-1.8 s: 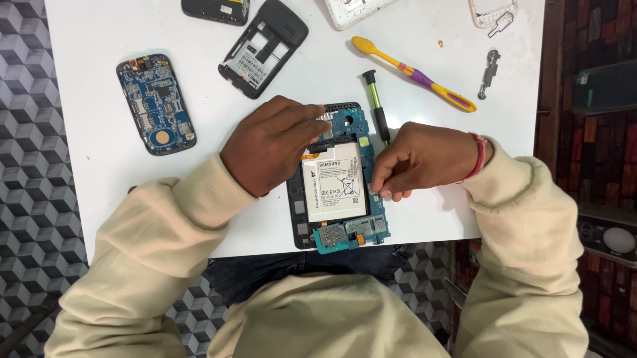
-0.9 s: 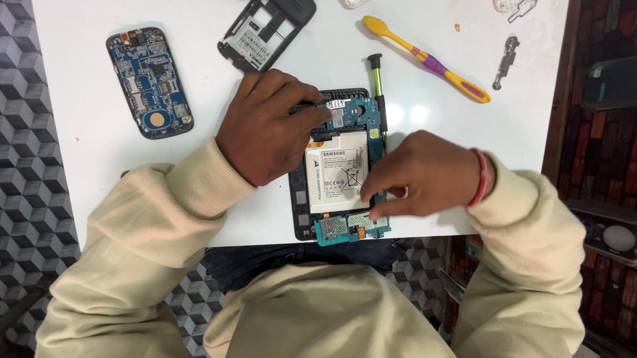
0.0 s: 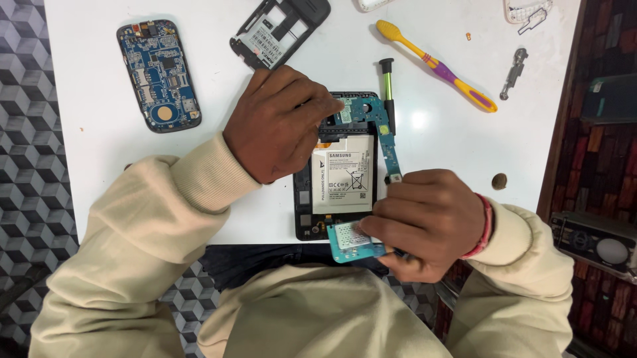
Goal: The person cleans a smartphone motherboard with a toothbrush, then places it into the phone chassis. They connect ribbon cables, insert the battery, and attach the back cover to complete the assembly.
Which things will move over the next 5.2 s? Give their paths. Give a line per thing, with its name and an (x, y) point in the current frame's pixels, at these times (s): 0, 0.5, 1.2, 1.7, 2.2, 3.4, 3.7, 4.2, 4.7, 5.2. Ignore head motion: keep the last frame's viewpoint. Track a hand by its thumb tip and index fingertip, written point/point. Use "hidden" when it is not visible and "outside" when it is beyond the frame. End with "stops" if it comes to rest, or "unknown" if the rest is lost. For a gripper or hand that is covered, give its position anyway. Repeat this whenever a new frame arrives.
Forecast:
teal C-shaped motherboard: (391, 161) (420, 159) (424, 147) (406, 167) (377, 130) (335, 147) (326, 151) (307, 157) stops
left hand: (312, 122)/(336, 106) (328, 109)/(330, 103) (322, 144)/(332, 135) (327, 124)/(329, 112) (335, 176)/(352, 140) (326, 144)/(347, 81) (316, 142)/(336, 87) (300, 143)/(309, 92) (297, 142)/(303, 94) (300, 132)/(307, 98)
right hand: (383, 249)/(369, 221) (470, 196)/(503, 165) (477, 75)/(517, 39) (437, 123)/(444, 84) (440, 120)/(457, 105) (394, 125)/(378, 95) (382, 131)/(375, 96) (355, 198)/(360, 167) (343, 238)/(348, 215) (343, 244)/(352, 220)

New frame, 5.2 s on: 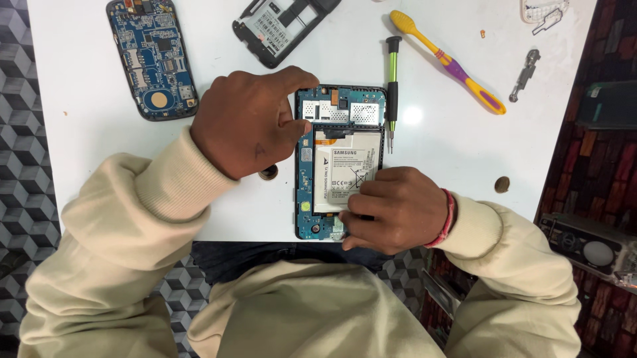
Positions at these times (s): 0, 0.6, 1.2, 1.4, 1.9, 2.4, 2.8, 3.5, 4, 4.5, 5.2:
teal C-shaped motherboard: (306, 152) (305, 168) (306, 158) (309, 162) (310, 159) (309, 161) (308, 163) (301, 183) (300, 167) (289, 147) (329, 133)
black phone chassis with Samsung battery: (340, 163) (340, 163) (341, 163) (344, 165) (344, 163) (341, 166) (342, 166) (337, 175) (340, 175) (331, 148) (365, 159)
green and black screwdriver: (392, 89) (392, 89) (392, 89) (392, 89) (392, 89) (392, 89) (392, 89) (392, 89) (341, 76) hidden hidden
left hand: (301, 124)/(311, 88) (316, 133)/(313, 76) (321, 140)/(307, 84) (323, 142)/(306, 86) (324, 141)/(317, 85) (322, 143)/(310, 91) (323, 117)/(309, 88) (326, 109)/(298, 101) (312, 102)/(321, 77) (291, 69)/(303, 66) (343, 140)/(342, 55)
right hand: (342, 243)/(352, 219) (349, 214)/(360, 190) (391, 141)/(374, 119) (390, 144)/(373, 121) (349, 217)/(340, 166) (334, 249)/(319, 238) (324, 245)/(326, 236) (320, 255)/(333, 245) (328, 251)/(319, 245) (367, 181)/(378, 140) (416, 107)/(411, 81)

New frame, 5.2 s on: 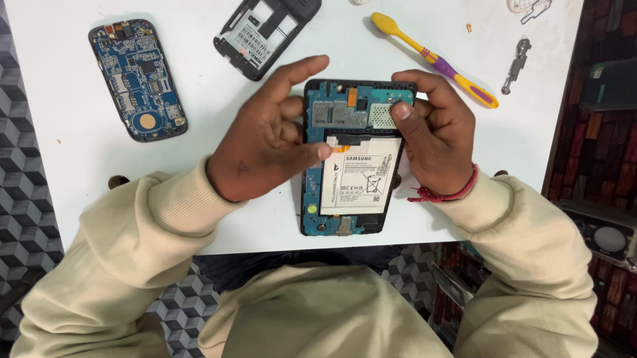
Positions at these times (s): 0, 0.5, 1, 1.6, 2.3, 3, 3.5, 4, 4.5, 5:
teal C-shaped motherboard: (315, 139) (319, 141) (309, 149) (306, 189) (306, 186) (308, 173) (310, 171) (317, 164) (328, 160) (328, 155)
black phone chassis with Samsung battery: (352, 163) (354, 164) (348, 172) (345, 175) (344, 175) (342, 175) (344, 171) (348, 167) (358, 165) (356, 160)
left hand: (328, 146)/(321, 61) (332, 153)/(327, 70) (342, 159)/(326, 65) (336, 149)/(333, 73) (298, 164)/(329, 69) (293, 170)/(327, 74) (292, 164)/(323, 75) (300, 158)/(324, 67) (298, 149)/(322, 64) (303, 134)/(319, 106)
right hand: (401, 107)/(395, 82) (396, 113)/(401, 84) (385, 127)/(387, 92) (348, 160)/(375, 95) (349, 156)/(378, 95) (349, 158)/(376, 96) (351, 156)/(376, 99) (339, 162)/(344, 135) (355, 140)/(356, 132) (361, 140)/(353, 131)

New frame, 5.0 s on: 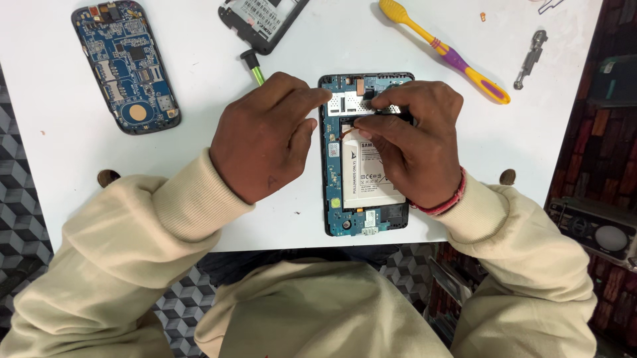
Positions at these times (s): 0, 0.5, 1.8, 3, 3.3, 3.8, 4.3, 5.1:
left hand: (307, 125)/(325, 95) (304, 124)/(320, 108) (315, 138)/(320, 106) (317, 136)/(326, 92) (317, 134)/(327, 92) (327, 247)/(353, 213) (336, 229)/(378, 212) (331, 246)/(342, 229)
right hand: (367, 132)/(360, 123) (385, 102)/(398, 70) (406, 107)/(398, 78) (379, 124)/(392, 70) (377, 114)/(387, 73) (378, 111)/(385, 72) (381, 119)/(383, 79) (380, 116)/(389, 78)

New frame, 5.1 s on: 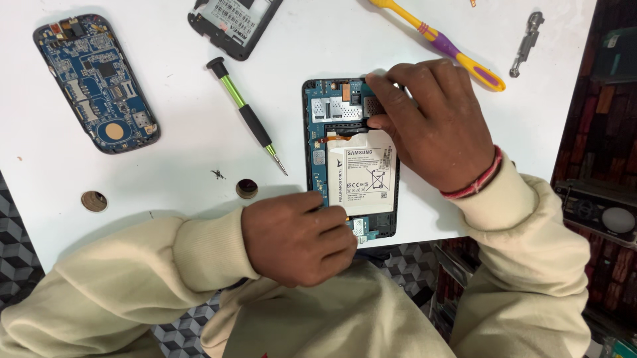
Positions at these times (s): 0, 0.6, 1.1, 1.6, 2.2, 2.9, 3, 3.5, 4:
teal C-shaped motherboard: (318, 154) (322, 160) (330, 161) (342, 159) (351, 151) (343, 145) (343, 140) (413, 126) (400, 155)
black phone chassis with Samsung battery: (351, 161) (355, 166) (361, 168) (370, 171) (376, 164) (370, 161) (369, 161) (372, 155) (372, 155)
green and black screwdriver: (246, 111) (246, 111) (246, 111) (246, 111) (246, 111) (246, 111) (246, 111) (246, 111) (228, 108)
yellow and purple toothbrush: (437, 39) (437, 39) (437, 39) (437, 39) (437, 39) (431, 29) (429, 34) (404, 57) (394, 63)
left hand: (326, 256)/(336, 238) (311, 261)/(330, 238) (318, 258)/(331, 241) (323, 255)/(333, 237) (330, 256)/(330, 239) (324, 242)/(320, 236) (322, 240)/(318, 234) (316, 207)/(344, 214) (309, 187)/(316, 174)
right hand: (369, 120)/(376, 81) (362, 130)/(377, 89) (368, 107)/(388, 98) (379, 89)/(391, 93) (401, 77)/(413, 88) (375, 102)/(407, 91) (375, 103)/(406, 86) (472, 119)/(496, 68) (410, 110)/(462, 87)

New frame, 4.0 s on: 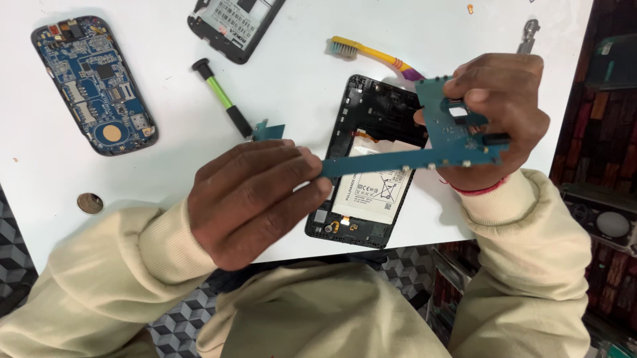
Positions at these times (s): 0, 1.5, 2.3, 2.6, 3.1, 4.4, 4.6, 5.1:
teal C-shaped motherboard: (403, 159) (414, 158) (416, 173) (416, 186) (428, 194) (421, 187) (309, 61) (307, 24)
green and black screwdriver: (230, 107) (191, 143) stops
left hand: (311, 189)/(320, 177) (312, 189)/(304, 194) (313, 198)/(303, 202) (312, 195)/(306, 202) (322, 196)/(328, 208) (310, 175)/(322, 155) (280, 130)/(265, 97) (300, 138)/(277, 76)
right hand: (413, 113)/(467, 92) (478, 168)/(462, 107) (472, 182)/(473, 116) (471, 201)/(486, 133) (434, 203)/(498, 142) (444, 195)/(492, 172) (418, 166)/(445, 162) (374, 140)/(374, 131)

